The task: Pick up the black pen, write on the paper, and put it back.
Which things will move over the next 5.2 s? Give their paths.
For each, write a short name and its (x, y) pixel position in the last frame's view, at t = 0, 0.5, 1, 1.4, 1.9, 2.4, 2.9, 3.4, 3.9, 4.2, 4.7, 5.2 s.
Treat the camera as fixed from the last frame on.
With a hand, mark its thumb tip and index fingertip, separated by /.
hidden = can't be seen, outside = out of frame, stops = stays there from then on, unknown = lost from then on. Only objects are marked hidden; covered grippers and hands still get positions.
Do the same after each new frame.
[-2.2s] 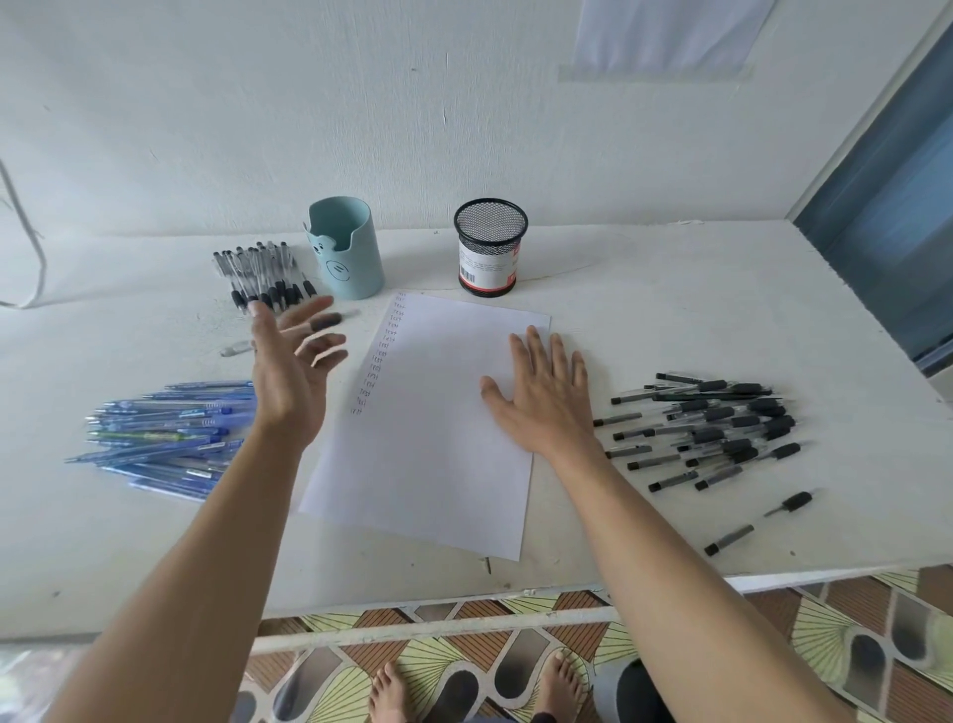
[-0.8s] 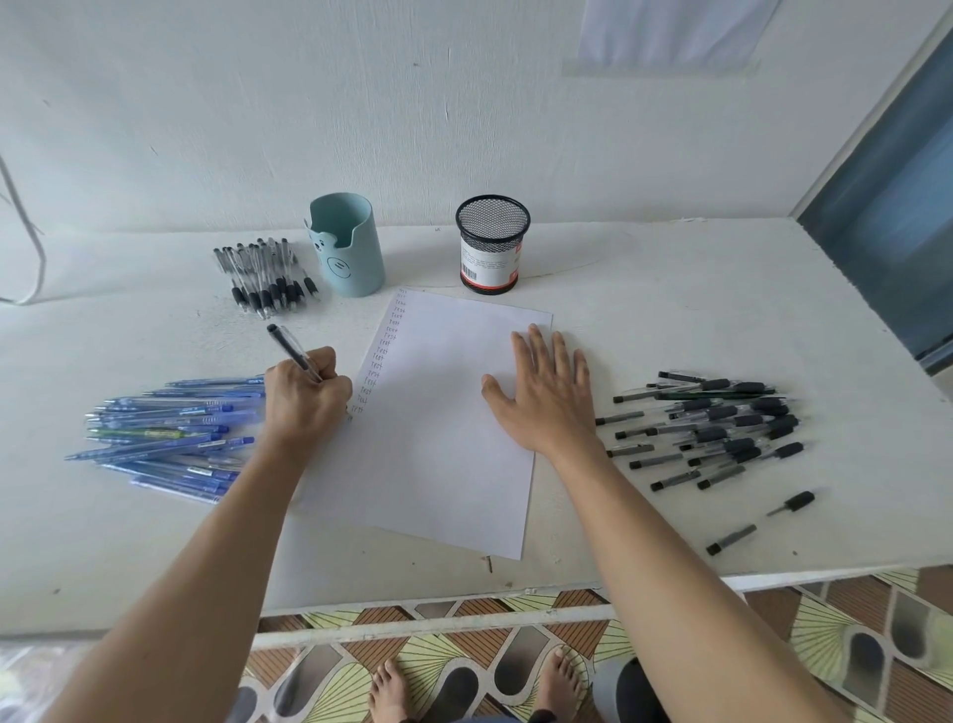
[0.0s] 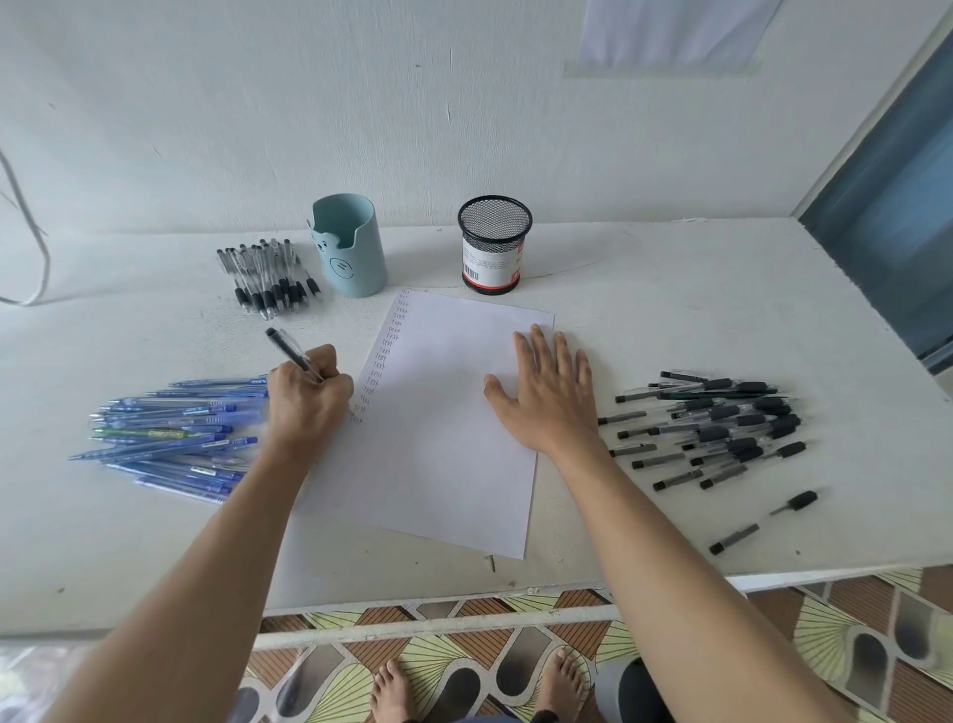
clear pen with black grip: (302, 362) (310, 350) (232, 263) (247, 268) (252, 273) hidden hidden hidden hidden hidden hidden hidden
clear pen with black grip: (713, 382) (713, 382) (713, 382) (713, 382) (713, 382) (713, 382) (719, 381) (597, 401) (475, 422) (475, 422) (402, 339) (299, 351)
left hand: (339, 393)/(321, 395) (302, 320)/(313, 326) (234, 269)/(222, 256) (261, 281)/(241, 280) (438, 354)/(425, 325) (445, 367)/(428, 329) (444, 368)/(428, 331) (429, 366)/(426, 333) (428, 375)/(436, 370) (495, 403)/(443, 408) (401, 332)/(412, 323) (287, 293)/(314, 326)
right hand: (494, 375)/(524, 329) (494, 374)/(524, 328) (494, 375)/(523, 329) (493, 374)/(522, 329) (494, 376)/(523, 331) (577, 350)/(566, 342) (673, 365)/(662, 364) (503, 324)/(499, 325) (507, 351)/(493, 347) (516, 369)/(509, 338) (497, 375)/(511, 333) (496, 373)/(512, 330)

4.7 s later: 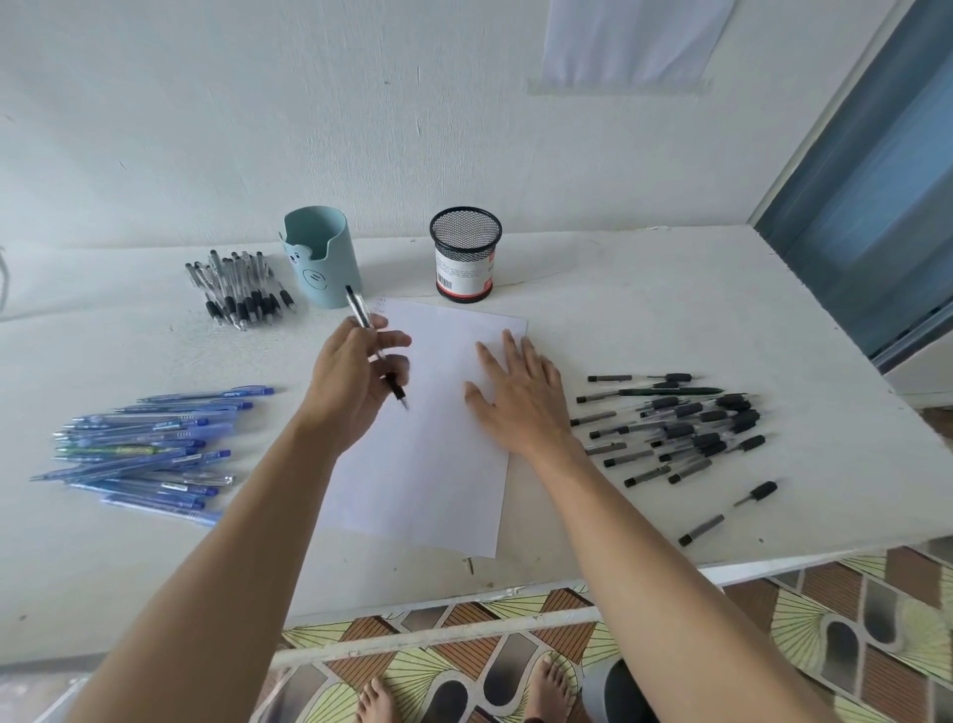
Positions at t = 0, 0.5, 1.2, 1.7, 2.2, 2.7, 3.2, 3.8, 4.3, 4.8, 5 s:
clear pen with black grip: (377, 347) (272, 361) (265, 385) (269, 383) (275, 382) (280, 384) (274, 370) (257, 345) (216, 287) hidden hidden
left hand: (375, 341)/(386, 331) (259, 304)/(287, 336) (304, 400)/(280, 407) (303, 403)/(281, 407) (309, 404)/(284, 405) (312, 405)/(289, 408) (275, 333)/(283, 347) (263, 343)/(271, 345) (209, 293)/(201, 295) (305, 309)/(303, 286) (416, 366)/(413, 336)

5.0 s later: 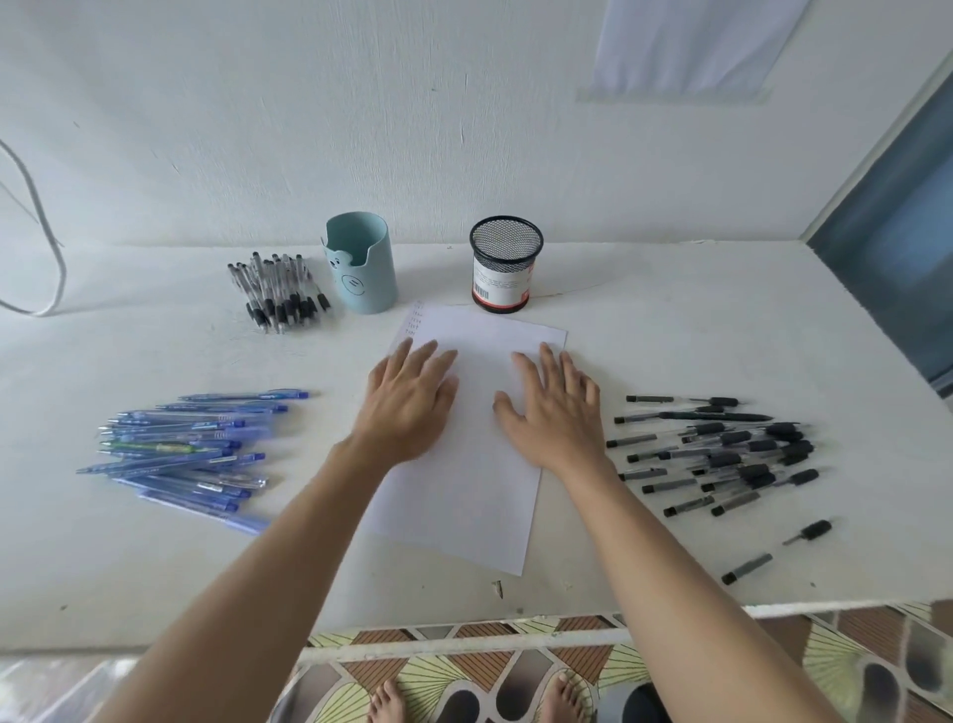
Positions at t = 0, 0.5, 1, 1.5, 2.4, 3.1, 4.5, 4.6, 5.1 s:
clear pen with black grip: (685, 400) (685, 400) (673, 378) (481, 434) (425, 394) (319, 382) (301, 405) stops
left hand: (450, 376)/(446, 345) (460, 390)/(448, 356) (457, 391)/(448, 356) (395, 384)/(415, 361) (415, 347)/(430, 366) (311, 318)/(333, 333) (334, 424)/(310, 425) (336, 423)/(311, 423) (337, 422)/(318, 421)
right hand: (503, 394)/(520, 352) (616, 374)/(602, 357) (635, 371)/(628, 366) (467, 389)/(476, 396) (513, 389)/(528, 353) (497, 398)/(509, 353) (504, 394)/(520, 352) stops

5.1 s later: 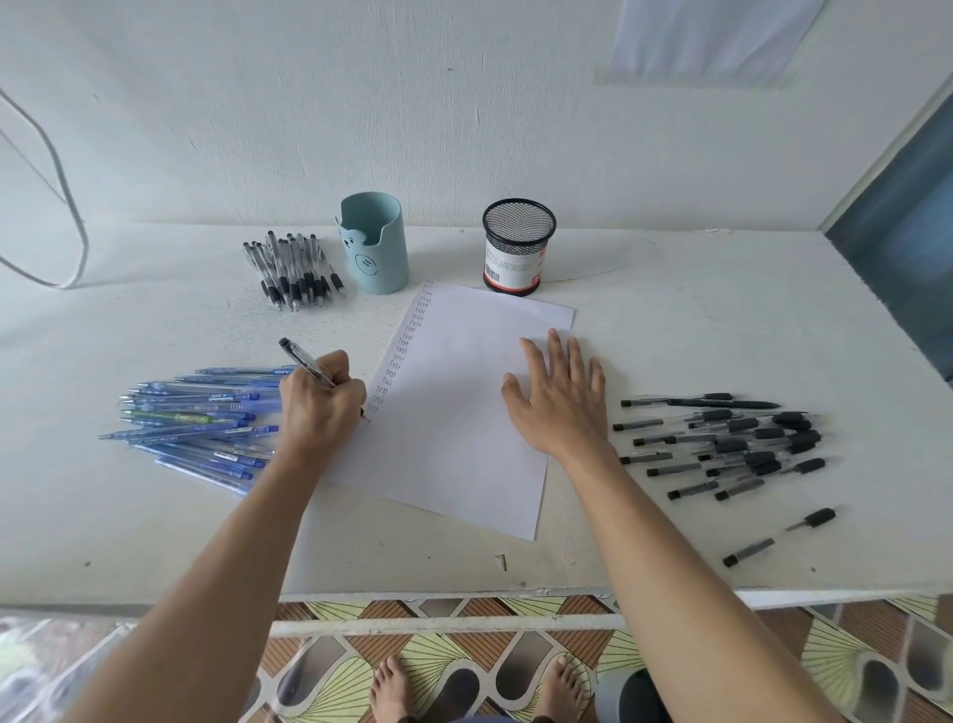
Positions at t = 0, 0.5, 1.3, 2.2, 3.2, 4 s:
clear pen with black grip: (322, 377) (285, 381) (304, 328) (287, 258) hidden hidden
clear pen with black grip: (676, 400) (676, 400) (676, 400) (676, 400) (676, 400) (495, 411)
left hand: (349, 398)/(331, 397) (331, 384)/(315, 392) (309, 314)/(326, 315) (344, 286)/(322, 256) (462, 371)/(452, 337) (426, 356)/(445, 346)
right hand: (513, 375)/(530, 335) (514, 376)/(530, 335) (512, 376)/(528, 336) (513, 375)/(529, 337) (637, 406)/(634, 396) (467, 369)/(489, 366)

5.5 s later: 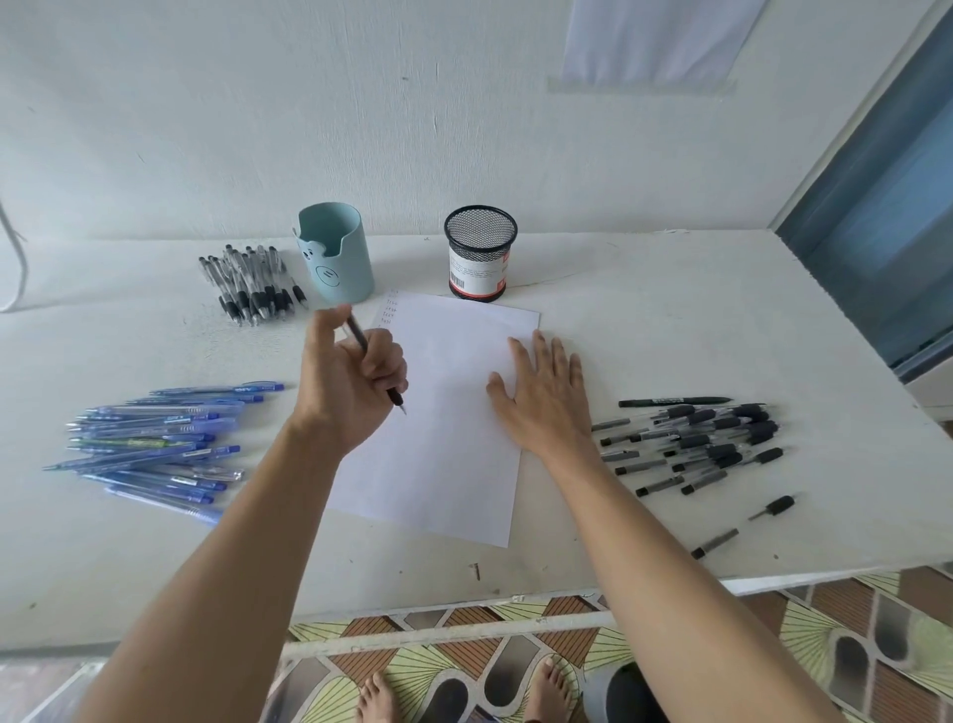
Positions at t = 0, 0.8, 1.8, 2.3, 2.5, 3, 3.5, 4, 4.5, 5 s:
clear pen with black grip: (375, 362) (268, 405) (278, 405) (277, 404) (269, 401) (285, 370) (220, 278) (211, 293) (206, 313) (206, 313)
left hand: (357, 302)/(363, 365) (311, 420)/(285, 426) (316, 421)/(291, 420) (315, 422)/(295, 421) (313, 419)/(293, 421) (292, 325)/(300, 345) (230, 282)/(225, 292) (231, 278)/(206, 284) (413, 370)/(406, 335) (415, 373)/(408, 338)
right hand: (497, 374)/(518, 336) (487, 378)/(514, 336) (488, 378)/(515, 336) (488, 378)/(515, 335) (488, 377)/(514, 335) (482, 375)/(513, 339) (480, 374)/(510, 340) (480, 373)/(511, 342) (485, 371)/(512, 337) (609, 392)/(596, 378)

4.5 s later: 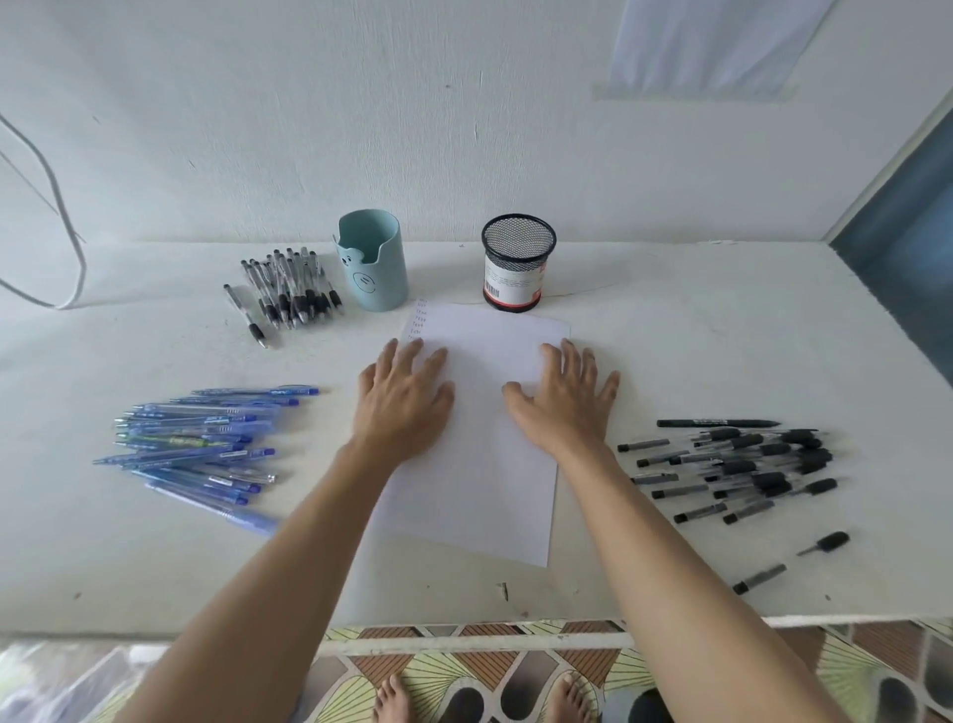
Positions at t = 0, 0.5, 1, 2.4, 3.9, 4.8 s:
dark green pen: (718, 423) (718, 423) (630, 373) (475, 421) (320, 410) (324, 411)
left hand: (444, 379)/(439, 343) (447, 382)/(440, 347) (447, 381)/(440, 349) (476, 401)/(457, 422) (347, 432)/(325, 432) (352, 429)/(349, 430)
right hand: (516, 383)/(545, 349) (647, 411)/(632, 394) (590, 366)/(584, 352) (535, 381)/(549, 342) (535, 372)/(551, 338) (535, 371)/(551, 337)

